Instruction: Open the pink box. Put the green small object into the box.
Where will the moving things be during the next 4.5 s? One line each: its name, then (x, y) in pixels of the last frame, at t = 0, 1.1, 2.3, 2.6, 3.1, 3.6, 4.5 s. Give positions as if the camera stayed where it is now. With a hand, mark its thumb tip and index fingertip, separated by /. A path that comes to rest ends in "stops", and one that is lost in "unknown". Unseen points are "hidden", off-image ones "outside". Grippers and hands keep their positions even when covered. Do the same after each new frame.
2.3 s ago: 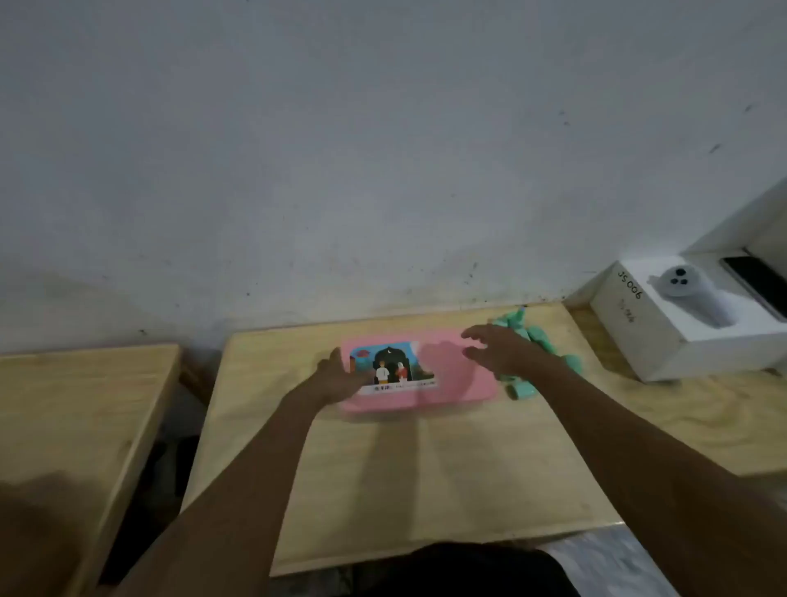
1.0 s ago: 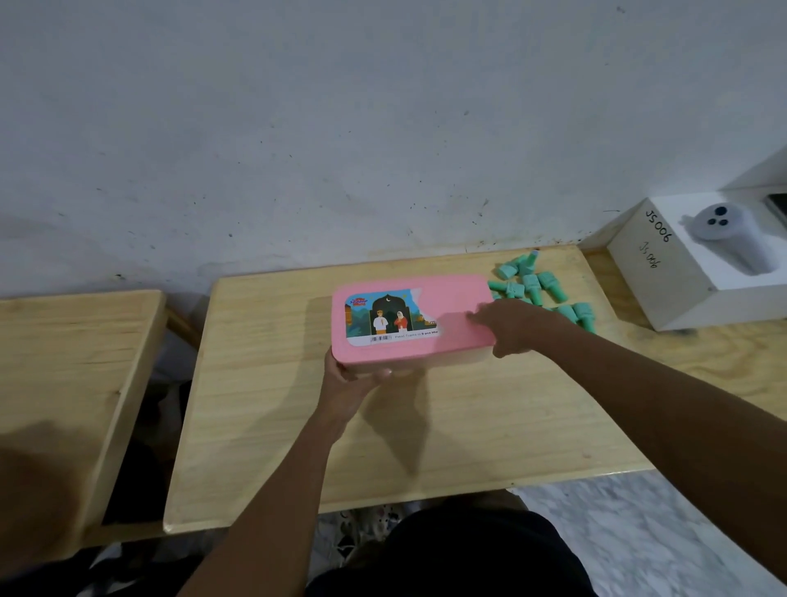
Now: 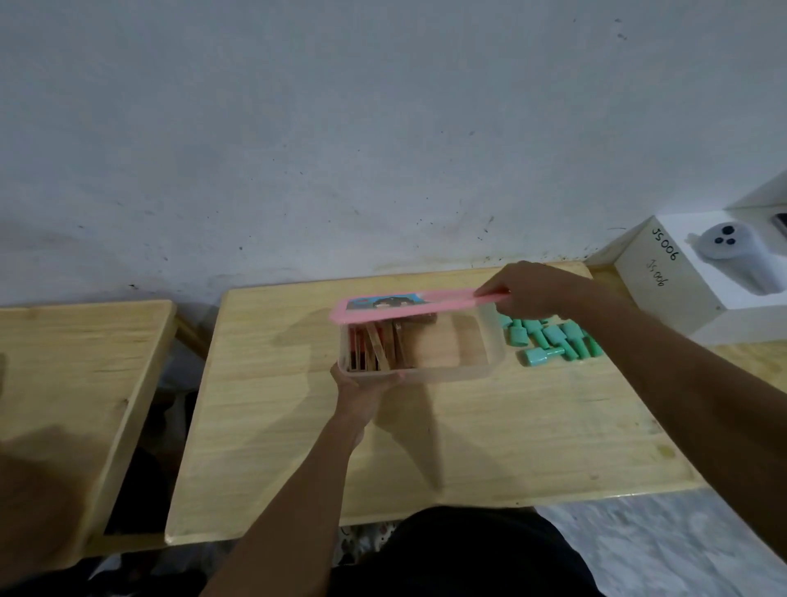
pink box lid with picture label: (418, 305) (278, 360) (305, 394) stops
slim gold carton: (416, 319) (416, 319) (404, 325) (409, 337) stops
small green bottle: (541, 356) (541, 356) (541, 356) (541, 356) (541, 356) (541, 356) (556, 345)
left hand: (405, 375)/(350, 354) (228, 345)/(238, 344) (344, 334)/(347, 340) (340, 336)/(345, 351) (355, 313)/(348, 309) (535, 318)/(533, 311) (520, 321)/(509, 318)
right hand: (497, 298)/(472, 293) (369, 376)/(368, 345) (413, 330)/(420, 324) (404, 332)/(411, 342) (485, 337)/(480, 326) (582, 369)/(572, 358) (570, 338)/(565, 336)

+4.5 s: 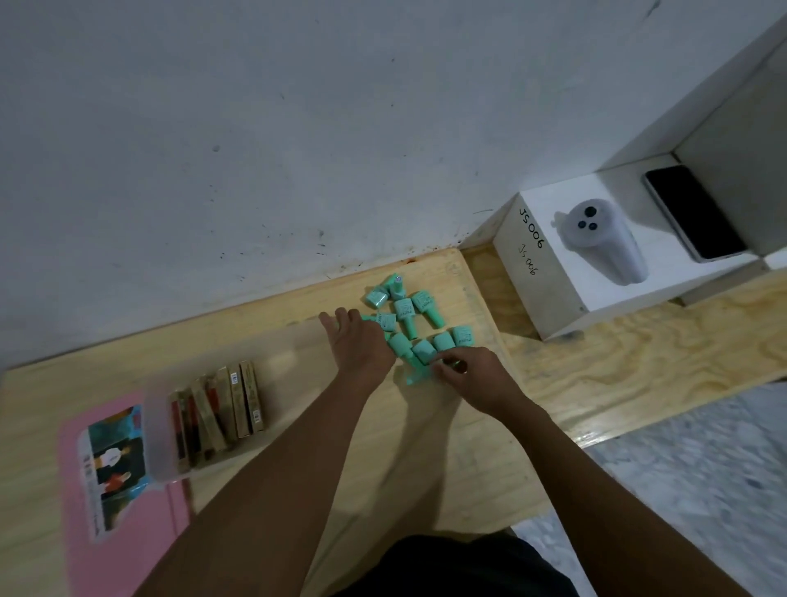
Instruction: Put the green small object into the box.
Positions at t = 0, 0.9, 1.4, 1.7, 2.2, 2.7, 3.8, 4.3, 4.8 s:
small green bottle: (421, 373) (325, 337) (323, 344) (322, 346) (321, 345) (321, 342) (325, 336) stops
small green bottle: (374, 348) (261, 365) (275, 350) (286, 343) (300, 340) stops
small green bottle: (462, 336) (462, 336) (462, 336) (462, 336) (462, 336) (462, 336) (462, 341) (484, 335) (456, 317)
small green bottle: (425, 353) (425, 353) (425, 353) (425, 353) (425, 353) (425, 353) hidden (425, 341) (382, 304)
left hand: (381, 347)/(372, 341) (258, 361)/(253, 359) (273, 348)/(269, 345) (291, 342)/(287, 338) (302, 340)/(299, 337) (303, 341)/(297, 331) (433, 359)/(451, 340) (452, 351)/(459, 336) (389, 309)/(396, 312)
right hand: (433, 364)/(431, 357) (327, 324)/(338, 324) (325, 340)/(337, 339) (326, 335)/(337, 334) (329, 342)/(337, 335) (324, 337)/(334, 329) (473, 357)/(477, 353) (502, 329)/(500, 330) (481, 311)/(477, 299)

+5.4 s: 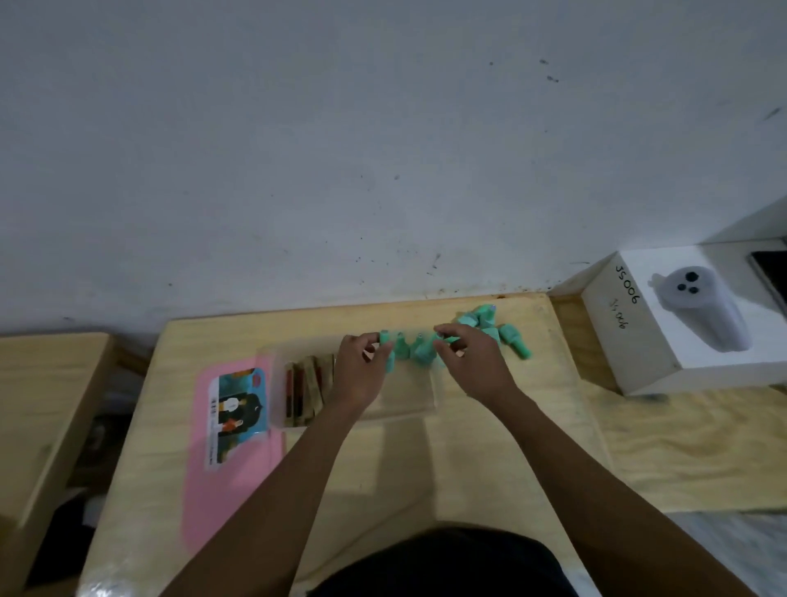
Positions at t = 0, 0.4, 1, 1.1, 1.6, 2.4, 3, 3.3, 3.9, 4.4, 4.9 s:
small green bottle: (487, 315) (487, 315) (487, 315) (487, 315) (487, 315) (487, 315) (485, 316) (497, 312) (503, 324) (422, 355) (422, 359)
small green bottle: (466, 343) (466, 343) (466, 343) (466, 343) (466, 343) (466, 343) (469, 344) (470, 344) (464, 316) (392, 344) (384, 375)
left hand: (389, 339)/(385, 338) (388, 351)/(389, 347) (400, 351)/(401, 346) (397, 353)/(399, 347) (402, 354)/(400, 344) (452, 331)/(446, 324) (451, 328)/(453, 327) (448, 336)/(454, 335) (459, 308)/(458, 305) (383, 334)/(384, 322) (380, 370)/(383, 358)
right hand: (437, 342)/(435, 329) (423, 343)/(419, 336) (430, 357)/(425, 346) (432, 358)/(426, 347) (430, 357)/(426, 344) (525, 359)/(524, 352) (487, 314)/(482, 301) (512, 298)/(513, 302) (523, 309)/(522, 329) (424, 353)/(436, 360) (419, 362)/(433, 361)

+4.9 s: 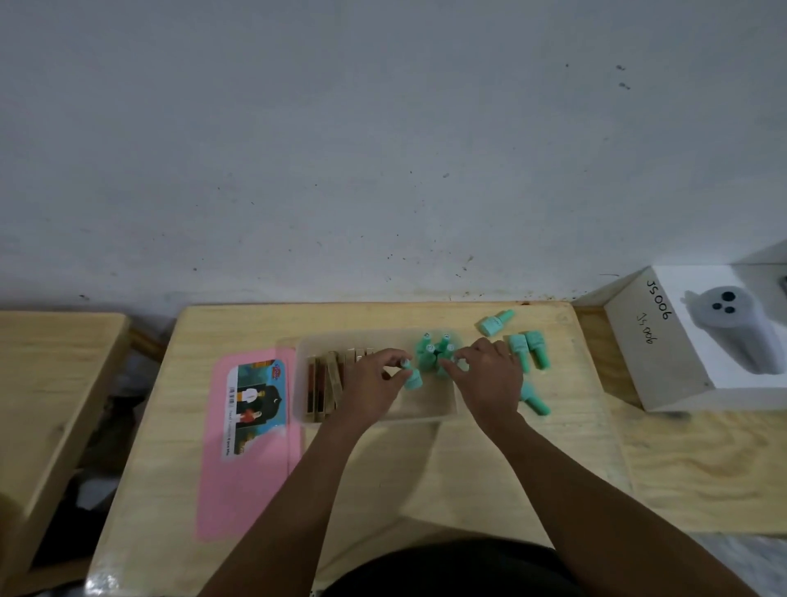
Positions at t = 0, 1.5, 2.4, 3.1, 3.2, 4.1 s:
small green bottle: (411, 375) (431, 362) stops
small green bottle: (532, 398) (532, 398) (530, 394) (559, 376) (555, 371) (451, 373)
small green bottle: hidden hidden (499, 379) (521, 369) (516, 360) (420, 366)
left hand: (408, 370)/(411, 358) (434, 363)/(439, 348) (512, 381)/(500, 375) (521, 364)/(514, 365) (519, 359)/(511, 356) (415, 363)/(417, 358)
right hand: (446, 364)/(459, 364) (457, 361)/(462, 351) (539, 405)/(538, 394) (588, 369)/(572, 381) (587, 364)/(568, 378) (456, 363)/(463, 367)

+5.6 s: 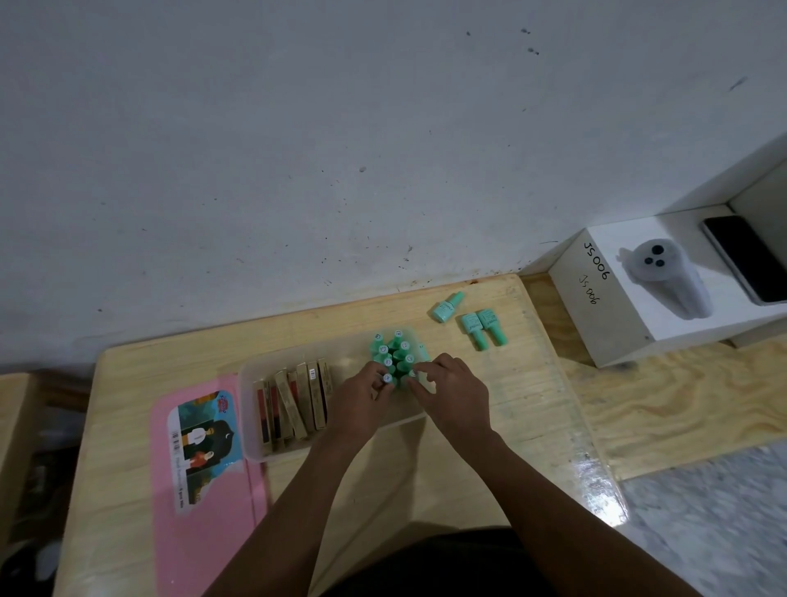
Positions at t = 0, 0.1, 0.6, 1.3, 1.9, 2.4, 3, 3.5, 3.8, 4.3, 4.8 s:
small green bottle: (491, 325) (491, 325) (491, 325) (491, 325) (493, 319) (480, 317) (407, 385) stops
small green bottle: (446, 308) (446, 308) (446, 308) (450, 302) (446, 304) (423, 306) (370, 360) (375, 390) (381, 389) (390, 388) (392, 389)
left hand: (393, 381)/(388, 372) (393, 382)/(391, 372) (398, 382)/(393, 368) (456, 297)/(444, 289) (456, 301)/(447, 298) (432, 297)/(425, 299) (379, 366)/(370, 362) (379, 391)/(371, 386) (390, 395)/(379, 388) (397, 397)/(392, 391) (398, 397)/(393, 392)
right hand: (410, 380)/(416, 368) (410, 379)/(415, 368) (421, 376)/(425, 365) (508, 353)/(510, 342) (501, 326)/(504, 325) (487, 316)/(485, 306) (413, 392)/(414, 379) (417, 393)/(415, 381) (414, 388)/(412, 376) stops

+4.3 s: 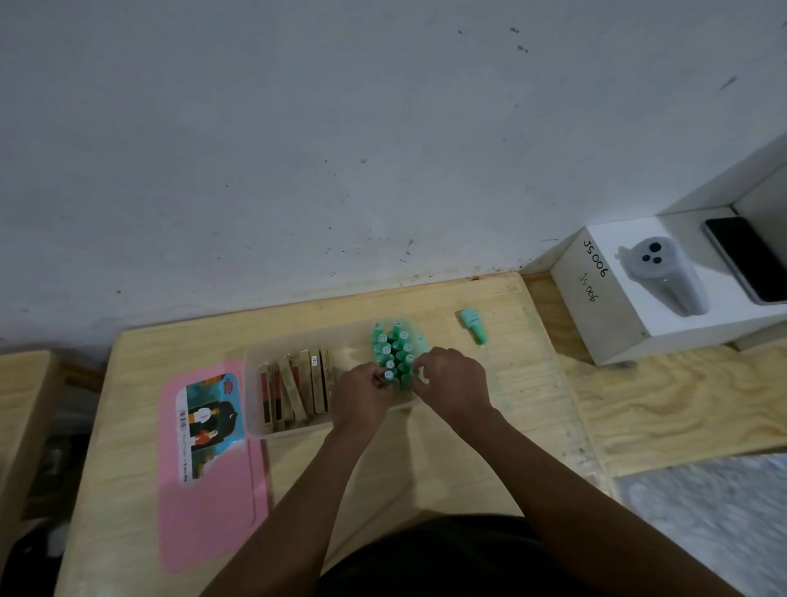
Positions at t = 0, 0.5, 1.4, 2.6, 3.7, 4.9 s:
small green bottle: (472, 324) (472, 324) (472, 324) (480, 323) (410, 386) (407, 389)
small green bottle: (419, 343) (419, 343) (419, 343) (437, 301) (380, 389) (392, 390)
left hand: (394, 384)/(390, 378) (395, 384)/(390, 379) (422, 310)/(412, 311) (442, 286)/(433, 297) (381, 374)/(368, 385) (404, 389)/(390, 400)
right hand: (415, 371)/(415, 364) (414, 373)/(414, 361) (487, 348)/(492, 338) (495, 314)/(491, 315) (417, 377)/(412, 371) (422, 381)/(419, 383)

